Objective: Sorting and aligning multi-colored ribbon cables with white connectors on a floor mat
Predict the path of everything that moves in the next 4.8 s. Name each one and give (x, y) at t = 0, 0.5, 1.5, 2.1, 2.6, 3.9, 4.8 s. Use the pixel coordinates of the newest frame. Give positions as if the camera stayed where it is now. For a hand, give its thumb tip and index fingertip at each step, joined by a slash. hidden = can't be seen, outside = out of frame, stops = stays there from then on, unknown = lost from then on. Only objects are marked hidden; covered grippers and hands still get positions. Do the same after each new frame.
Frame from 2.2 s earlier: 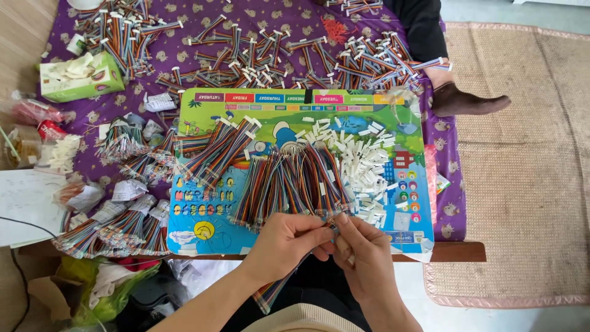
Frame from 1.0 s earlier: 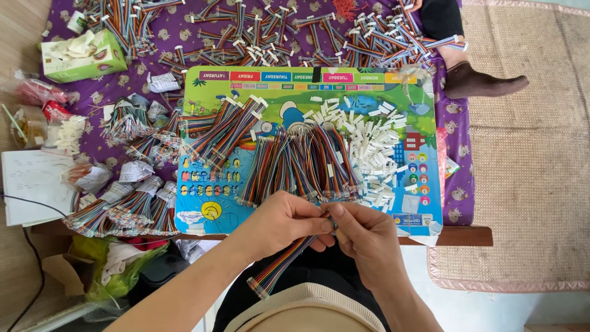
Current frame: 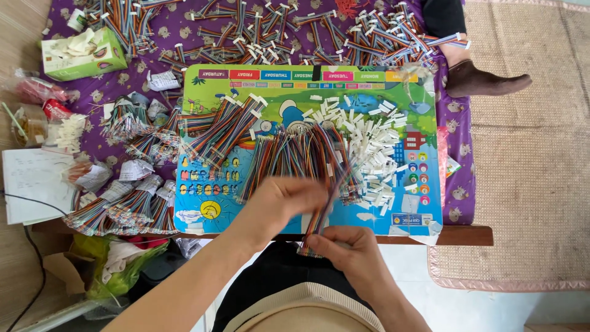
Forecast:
rainbow ribbon cable: (324, 207) (321, 189) (311, 246) (308, 240) (330, 194) (313, 232) (313, 239)
handful of white connectors: hidden hidden hidden (364, 241) hidden hidden (372, 232)
left hand: (326, 198)/(337, 196) (327, 226)/(337, 224) (341, 217)/(340, 230) (331, 206)/(336, 209) (334, 203)/(345, 204) (339, 207)/(343, 211) (341, 210)/(342, 218)
right hand: (309, 237)/(309, 251) (317, 233)/(314, 241) (338, 196)/(328, 200) (356, 193)/(336, 206) (320, 239)/(324, 252) (344, 222)/(351, 254) (360, 189)/(338, 203)

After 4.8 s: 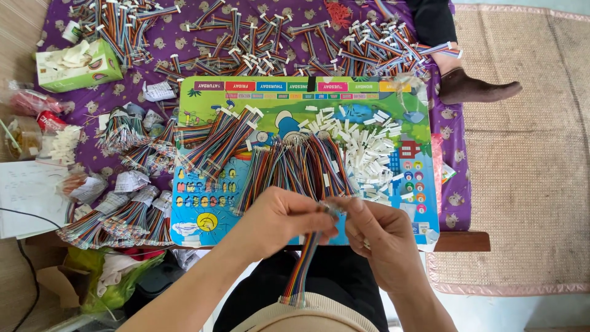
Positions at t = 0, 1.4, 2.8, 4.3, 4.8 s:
rainbow ribbon cable: (308, 253) (323, 161) (310, 208) (302, 259) (299, 265)
left hand: (335, 223)/(336, 231) (333, 205)/(341, 204) (311, 169)/(323, 172) (336, 232)/(331, 246) (337, 235)/(342, 247)
right hand: (355, 201)/(332, 215) (339, 208)/(334, 209) (322, 257)/(329, 273) (338, 207)/(328, 219) (341, 213)/(331, 226)

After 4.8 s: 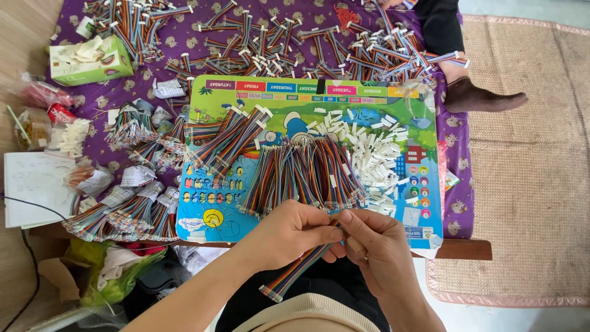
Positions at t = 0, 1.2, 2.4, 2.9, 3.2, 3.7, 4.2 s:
rainbow ribbon cable: (302, 263) (293, 253) (285, 253) (280, 247) (278, 245) (276, 243) (284, 248)
handful of white connectors: hidden (354, 236) (363, 259) (369, 263) (372, 266) (366, 244) (365, 239)
left hand: (341, 234)/(345, 247) (328, 236)/(333, 242) (331, 253)/(329, 262) (328, 250)/(323, 259) (326, 249)/(321, 257) (324, 251)/(319, 255) (326, 241)/(327, 253)
right hand: (345, 213)/(335, 226) (346, 216)/(335, 204) (346, 248)/(338, 235) (345, 247)/(338, 235) (341, 247)/(337, 237) (337, 245)/(333, 240) (336, 239)/(334, 231)

